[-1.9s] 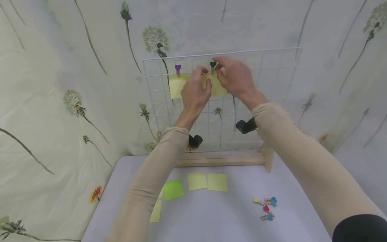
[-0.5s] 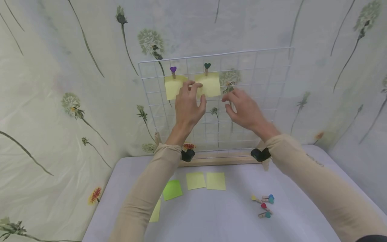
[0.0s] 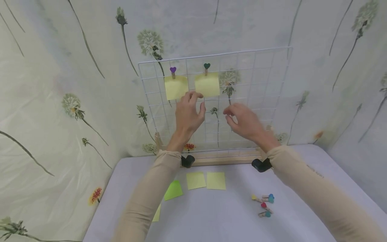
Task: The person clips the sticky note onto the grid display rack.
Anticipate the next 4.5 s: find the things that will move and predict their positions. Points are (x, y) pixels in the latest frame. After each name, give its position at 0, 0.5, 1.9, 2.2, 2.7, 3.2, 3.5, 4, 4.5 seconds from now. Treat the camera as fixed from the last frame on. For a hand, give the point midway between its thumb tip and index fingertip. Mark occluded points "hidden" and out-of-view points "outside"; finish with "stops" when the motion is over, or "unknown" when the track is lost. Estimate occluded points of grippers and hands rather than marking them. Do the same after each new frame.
left hand: (209, 101) (210, 107) (206, 153) (203, 162) (197, 171) (180, 176) (175, 178) (175, 181) (176, 182)
right hand: (231, 115) (232, 125) (242, 161) (244, 167) (248, 181) (259, 194) (266, 198) (262, 204) (264, 208)

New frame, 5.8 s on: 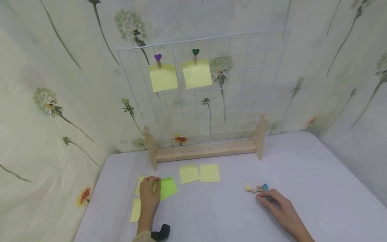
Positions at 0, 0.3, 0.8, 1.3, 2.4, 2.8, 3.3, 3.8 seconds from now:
green sticky note: (168, 188) (168, 188) (170, 187) (179, 186) (201, 174) (210, 164) (222, 146) (230, 133)
left hand: (169, 178) (169, 177) (169, 177) (178, 175) (198, 160) (205, 149) (216, 132) (222, 120)
right hand: (264, 194) (265, 193) (267, 193) (267, 192) (270, 190) stops

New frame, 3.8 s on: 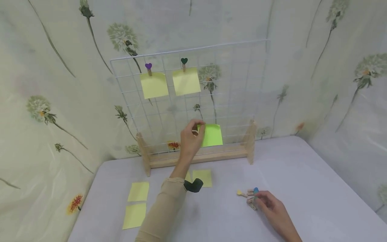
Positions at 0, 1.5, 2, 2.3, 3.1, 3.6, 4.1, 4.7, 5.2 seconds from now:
green sticky note: (212, 135) (224, 111) (227, 105) (227, 102) (231, 93) (230, 87) (226, 82) (225, 80) (225, 79)
wooden clip with teal heart: (253, 196) (248, 127) (248, 116) (248, 110) (247, 96) (245, 92) (242, 82) (237, 72) (235, 68)
left hand: (212, 125) (223, 100) (226, 94) (227, 92) (231, 82) (228, 75) (225, 71) (222, 71) (223, 68)
right hand: (260, 193) (256, 127) (257, 116) (256, 110) (255, 96) (252, 91) (251, 83) (245, 73) (245, 68)

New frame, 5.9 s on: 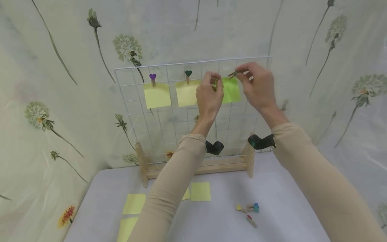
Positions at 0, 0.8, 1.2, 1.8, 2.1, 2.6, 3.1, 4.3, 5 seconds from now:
wooden clip with teal heart: (233, 74) (229, 74) (227, 74) (226, 74) (226, 73) (226, 73) stops
right hand: (243, 73) (239, 73) (237, 71) (233, 71) stops

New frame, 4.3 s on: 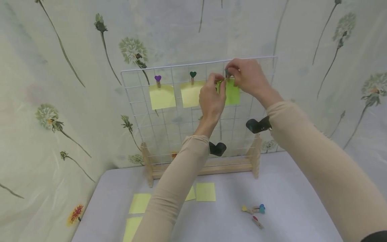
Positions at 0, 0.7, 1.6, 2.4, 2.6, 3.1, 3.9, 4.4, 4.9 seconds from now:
left hand: (231, 81) (230, 83) (227, 84) (222, 90) (224, 97) (223, 109) (222, 123) (216, 142) (213, 155)
right hand: (234, 72) (236, 73) (243, 79) (248, 98) (249, 104) (250, 120) (250, 141) (245, 162) (242, 172)

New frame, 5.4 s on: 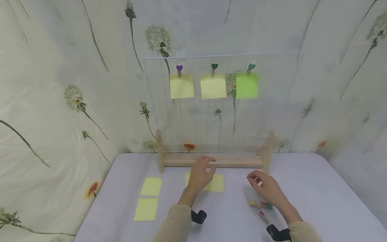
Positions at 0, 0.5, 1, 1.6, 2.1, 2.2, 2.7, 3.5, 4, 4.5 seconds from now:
left hand: (222, 161) (214, 176) (206, 182) (182, 186) (142, 194) (140, 195) (150, 194) (152, 194) (152, 196) (152, 197)
right hand: (254, 176) (255, 188) (257, 194) (271, 198) (276, 202) (273, 204) (266, 210) (264, 210) (265, 209) (269, 211)

